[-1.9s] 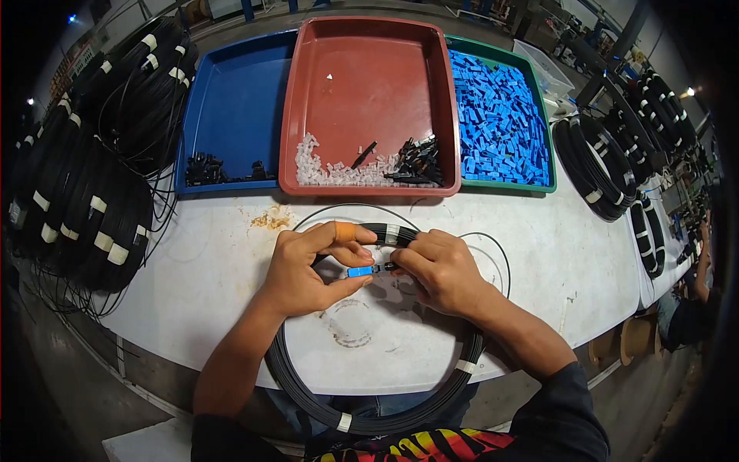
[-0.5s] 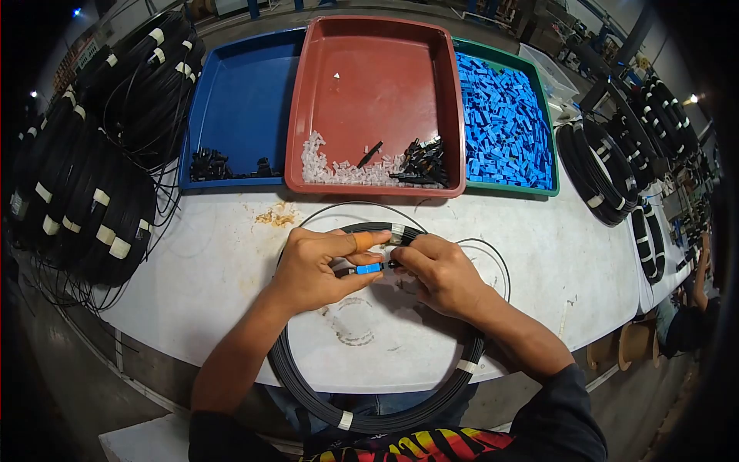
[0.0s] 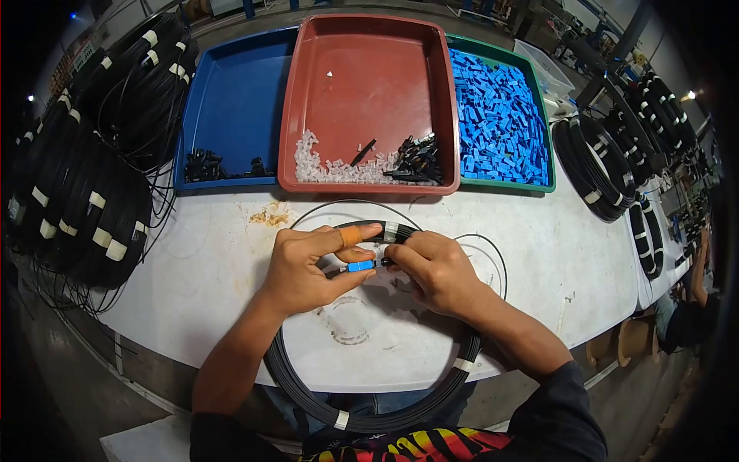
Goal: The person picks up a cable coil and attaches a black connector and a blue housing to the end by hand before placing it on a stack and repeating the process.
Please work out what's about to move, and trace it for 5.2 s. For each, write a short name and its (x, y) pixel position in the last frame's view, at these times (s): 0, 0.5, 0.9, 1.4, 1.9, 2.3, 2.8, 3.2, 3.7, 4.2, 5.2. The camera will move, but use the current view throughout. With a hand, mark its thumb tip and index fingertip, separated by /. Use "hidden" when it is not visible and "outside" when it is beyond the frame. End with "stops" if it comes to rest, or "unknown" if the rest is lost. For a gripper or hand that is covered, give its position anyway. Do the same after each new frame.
blue connector housing: (360, 266) (362, 262) (367, 262) (369, 269) (371, 266) (372, 267) (375, 267) stops
left hand: (364, 273)/(374, 225) (366, 269)/(374, 226) (368, 272)/(374, 251) (372, 278)/(371, 269) (373, 274)/(366, 273) (374, 274)/(369, 272) (378, 273)/(373, 269) (376, 274)/(371, 271) stops
right hand: (402, 275)/(391, 254) (406, 272)/(393, 251) (399, 269)/(391, 249) (405, 279)/(394, 263) (402, 273)/(389, 254) (397, 274)/(388, 257) (404, 271)/(396, 254) (395, 268)/(396, 253) (411, 269)/(397, 261) (406, 274)/(403, 269) (404, 277)/(403, 269)

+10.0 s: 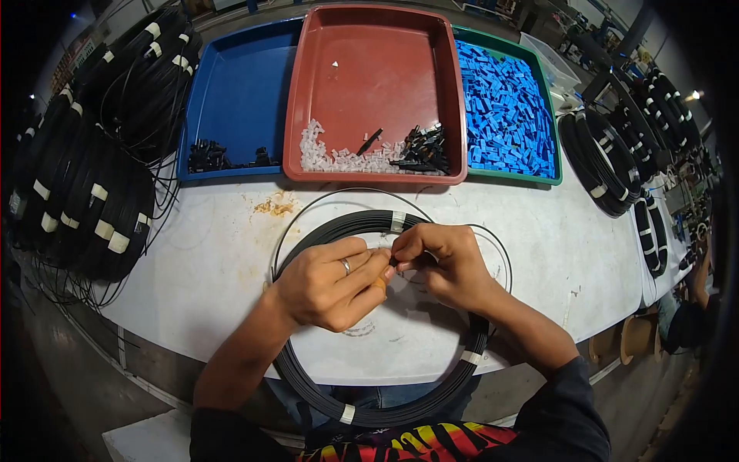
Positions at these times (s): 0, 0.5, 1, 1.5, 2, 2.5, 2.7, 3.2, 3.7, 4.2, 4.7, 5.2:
left hand: (384, 271)/(373, 275) (385, 267)/(374, 271) (389, 264)/(375, 272) (391, 267)/(384, 254) (384, 271)/(380, 277) (389, 271)/(382, 264) (390, 270)/(385, 263) (386, 272)/(378, 275) (390, 269)/(389, 269) (387, 270)/(378, 275) (389, 272)/(379, 266) (390, 268)/(378, 276)
right hand: (416, 271)/(404, 257) (422, 264)/(404, 252) (420, 268)/(415, 259) (411, 265)/(419, 256) (423, 268)/(415, 261) (416, 259)/(421, 256) (414, 268)/(417, 259) (422, 268)/(410, 257) (421, 274)/(423, 262) (416, 273)/(414, 259) stops

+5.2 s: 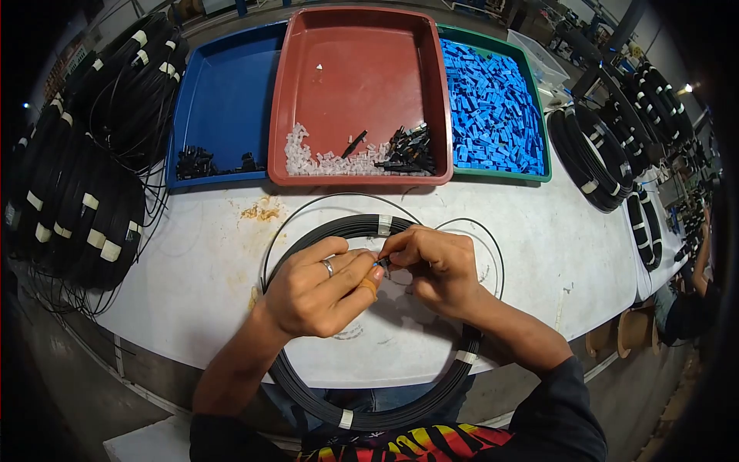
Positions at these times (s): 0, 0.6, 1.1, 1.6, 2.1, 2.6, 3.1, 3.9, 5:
black cable coil with white tape: (373, 322) (373, 322) (373, 322) (366, 323) (367, 326) (391, 341) (329, 380) (365, 351) (364, 330)
blue connector housing: (378, 263) (374, 264) (417, 194) (373, 192) (353, 212) (346, 234) (501, 215) (486, 309) hidden
black connector boot: (386, 262) (382, 261) (437, 198) (391, 200) (370, 214) (363, 232) (466, 220) (473, 299) hidden
left hand: (373, 271)/(362, 279) (369, 270)/(358, 276) (154, 259)/(156, 226) (321, 429)/(269, 378) (314, 421)/(267, 381) (377, 454)/(316, 408) outside/(206, 443) (367, 432)/(414, 456) (186, 213)/(194, 208)
right hand: (408, 269)/(402, 261) (408, 270)/(395, 260) (451, 207)/(446, 193) (400, 248)/(410, 206) (393, 252)/(389, 197) (395, 259)/(378, 228) (344, 264)/(355, 160) (519, 232)/(501, 221) (344, 215)/(353, 221)

